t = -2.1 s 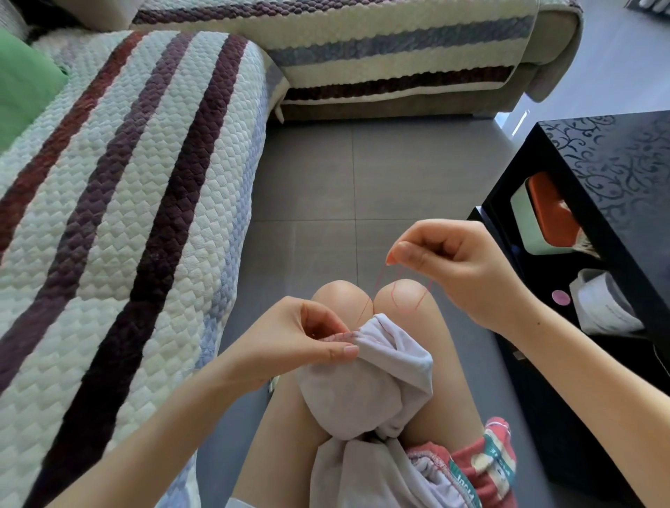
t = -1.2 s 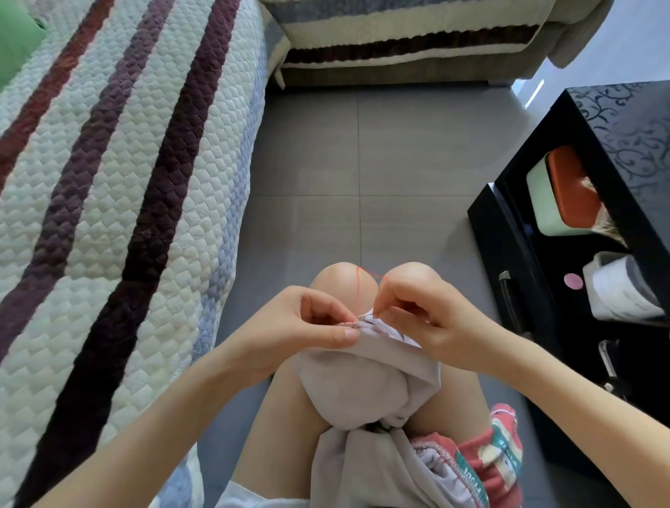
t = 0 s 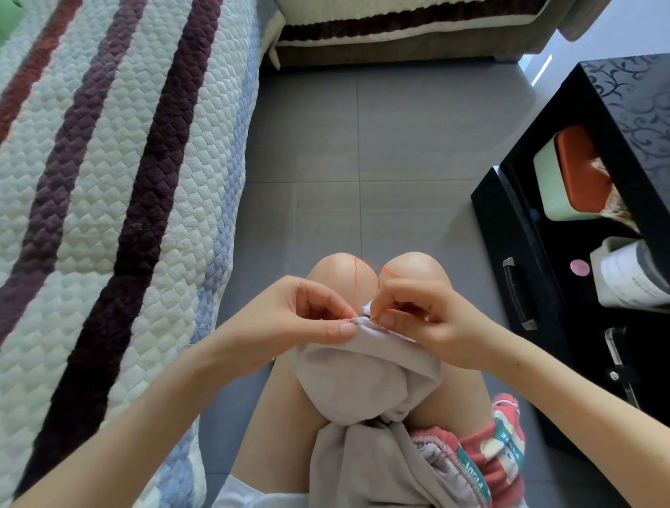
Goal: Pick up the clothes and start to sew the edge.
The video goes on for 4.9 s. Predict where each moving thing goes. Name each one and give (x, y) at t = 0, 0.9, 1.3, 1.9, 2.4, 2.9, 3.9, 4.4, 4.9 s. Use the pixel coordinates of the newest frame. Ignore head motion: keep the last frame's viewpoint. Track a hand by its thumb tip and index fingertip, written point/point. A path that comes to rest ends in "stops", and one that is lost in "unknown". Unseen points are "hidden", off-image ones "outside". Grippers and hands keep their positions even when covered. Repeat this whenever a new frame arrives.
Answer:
pale gray garment with pink patterned part: (372, 398) (367, 400) (376, 405) (370, 436) (377, 426) (380, 417) (380, 417) (381, 421) (379, 413)
sewing needle with red thread: (368, 319) (375, 319) (375, 310) (367, 316) (463, 261) (491, 200) (411, 189) (521, 103) (385, 306)
left hand: (358, 334)/(366, 332) (368, 324)/(375, 333) (378, 319)/(382, 322) (377, 309)/(383, 319) (360, 294)/(370, 295) (312, 195)/(309, 206) (364, 254)/(350, 258) (382, 317)/(379, 326) (372, 319)/(377, 325)
right hand: (377, 315)/(377, 323) (379, 320)/(375, 325) (381, 308)/(370, 312) (381, 305)/(370, 312) (479, 253)/(465, 261) (509, 183)/(490, 215) (410, 186)/(407, 192) (531, 104)/(531, 109) (384, 309)/(369, 304)

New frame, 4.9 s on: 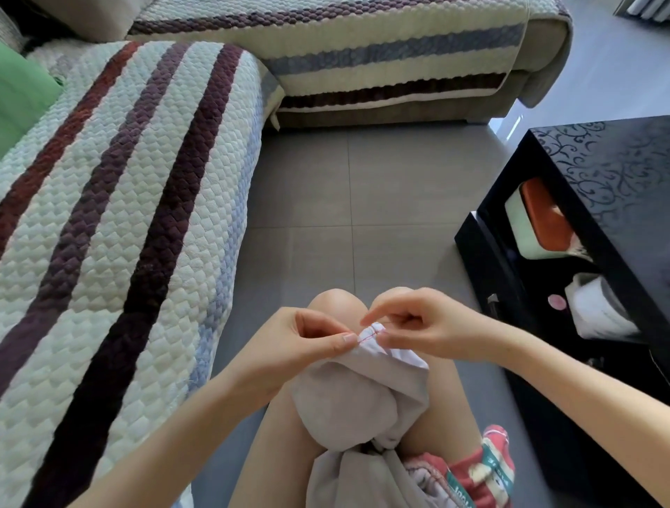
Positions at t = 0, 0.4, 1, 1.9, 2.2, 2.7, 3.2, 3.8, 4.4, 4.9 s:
pale gray garment with pink patterned part: (364, 417) (365, 418) (363, 422) (380, 424) (384, 434) (382, 420) (378, 419) (379, 419) (383, 419) (381, 435)
sewing needle with red thread: (372, 332) (373, 315) (382, 269) hidden hidden (392, 341) (394, 348) (389, 349) (388, 343) (384, 342)
left hand: (359, 340)/(364, 347) (369, 356)/(368, 353) (371, 357)/(370, 357) (366, 370)/(369, 366) (381, 370)/(381, 367) (386, 358)/(387, 359) (383, 358)/(387, 356) (387, 356)/(394, 359) (391, 345)/(390, 351) (382, 349)/(390, 358)
right hand: (370, 334)/(358, 331) (374, 308)/(376, 311) (383, 266)/(382, 273) (435, 370)/(466, 377) (418, 364)/(450, 369) (410, 338)/(409, 345) (398, 343)/(399, 350) (392, 350)/(384, 350) (401, 333)/(383, 325) (374, 335)/(372, 339)

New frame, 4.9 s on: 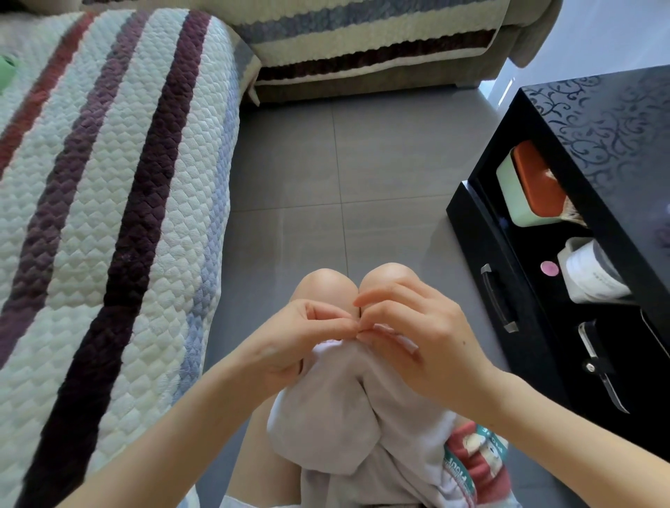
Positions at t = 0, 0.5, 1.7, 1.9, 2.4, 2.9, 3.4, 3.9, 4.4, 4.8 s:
sewing needle with red thread: (368, 323) (360, 323) (392, 235) (370, 253) (390, 221) (468, 144) (488, 111) (395, 300) (411, 250) (414, 236)
left hand: (368, 329)/(376, 338) (372, 314)/(371, 341) (356, 178)/(341, 191) (357, 177)/(342, 194) (350, 220)/(343, 217) (396, 320)/(381, 328) (386, 322)/(375, 331) (376, 325)/(370, 326) (385, 333)/(383, 336) (380, 335)/(377, 339)
right hand: (359, 315)/(358, 319) (375, 301)/(372, 315) (400, 247)/(399, 259) (374, 257)/(377, 265) (401, 219)/(390, 236) (491, 134)/(468, 145) (491, 108)/(483, 116) (387, 311)/(392, 314) (406, 250)/(415, 255) (410, 233)/(420, 241)

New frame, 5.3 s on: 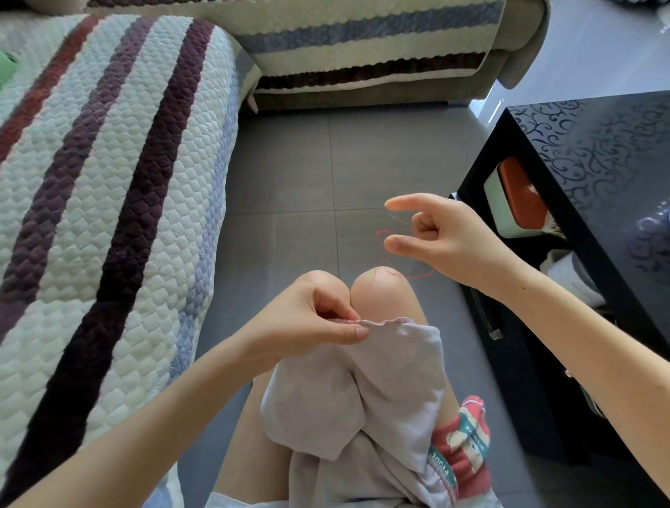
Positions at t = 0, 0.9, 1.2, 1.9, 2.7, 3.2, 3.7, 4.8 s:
pale gray garment with pink patterned part: (360, 412) (360, 381) (359, 370) (360, 373) (353, 363) (352, 363) (354, 359) (351, 355)
sewing needle with red thread: (396, 222) (504, 251) (505, 238) (397, 232) (365, 291) (388, 242) (361, 292) (362, 289)
left hand: (363, 334)/(356, 338) (348, 258)/(342, 269) (336, 250)/(329, 257) (354, 289)/(344, 309) (352, 300)/(358, 303) (348, 302)/(357, 304) (352, 290)/(355, 287) (350, 296)/(356, 269)
right hand: (387, 236)/(383, 215) (485, 249)/(484, 247) (498, 240)/(499, 232) (412, 237)/(389, 233) (374, 288)/(366, 290) (407, 240)/(392, 248) (376, 283)/(364, 291) (367, 285)/(362, 289)

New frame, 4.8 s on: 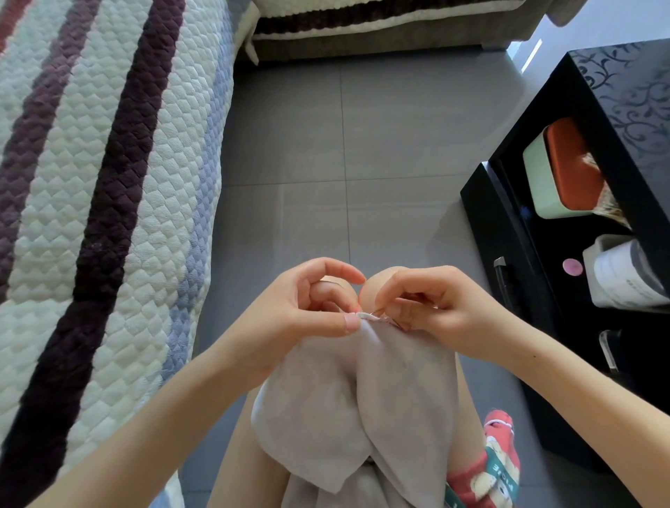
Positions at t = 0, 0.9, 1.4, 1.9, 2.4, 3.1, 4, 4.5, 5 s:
pale gray garment with pink patterned part: (359, 415) (365, 417) (370, 427) (369, 485) (364, 480) outside stops
sewing needle with red thread: (375, 313) (375, 317) (378, 315) (367, 319) (444, 304) (454, 218) (364, 203) (372, 223) (413, 182)
left hand: (359, 327)/(367, 286) (370, 332)/(361, 291) (376, 329)/(356, 279) (371, 336)/(347, 290) (368, 330)/(353, 279) (338, 182)/(358, 169) (365, 102)/(351, 95) (364, 114)/(355, 112) (359, 233)/(340, 239)
right hand: (381, 306)/(374, 316) (376, 322)/(377, 329) (381, 325)/(379, 333) (374, 307)/(367, 312) (461, 299)/(450, 305) (457, 232)/(451, 243) (375, 210)/(374, 211) (372, 233)/(377, 228) (413, 185)/(404, 184)

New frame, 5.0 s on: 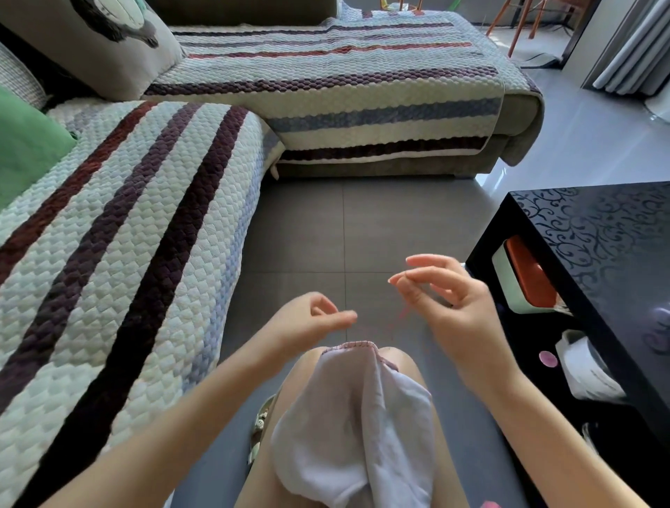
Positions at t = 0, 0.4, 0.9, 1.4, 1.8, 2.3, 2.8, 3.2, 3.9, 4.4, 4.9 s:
pale gray garment with pink patterned part: (356, 433) (358, 445) (353, 452) (355, 471) (354, 486) (353, 494) (351, 488) (352, 480) (352, 477) (354, 478) (359, 486)
sewing needle with red thread: (394, 281) (460, 211) (445, 249) (383, 367) (390, 365) (411, 307) (394, 334) (367, 383) (369, 390) (374, 386) (363, 380)
left hand: (358, 314)/(343, 319) (379, 355)/(374, 361) (369, 368)/(366, 370) (366, 393)/(363, 395) (376, 398)/(368, 393) (383, 414)/(371, 410) (371, 414)/(362, 405) (359, 402)/(360, 399) (359, 402)/(362, 400) (365, 388)/(369, 394) (369, 382)/(371, 383)
right hand: (393, 283)/(388, 281) (473, 207)/(458, 211) (449, 252)/(444, 252) (373, 370)/(359, 363) (384, 370)/(393, 375) (392, 312)/(399, 321) (382, 338)/(382, 311) (377, 376)/(376, 385) (365, 376)/(366, 386) (374, 378)/(380, 384) (368, 373)/(361, 370)

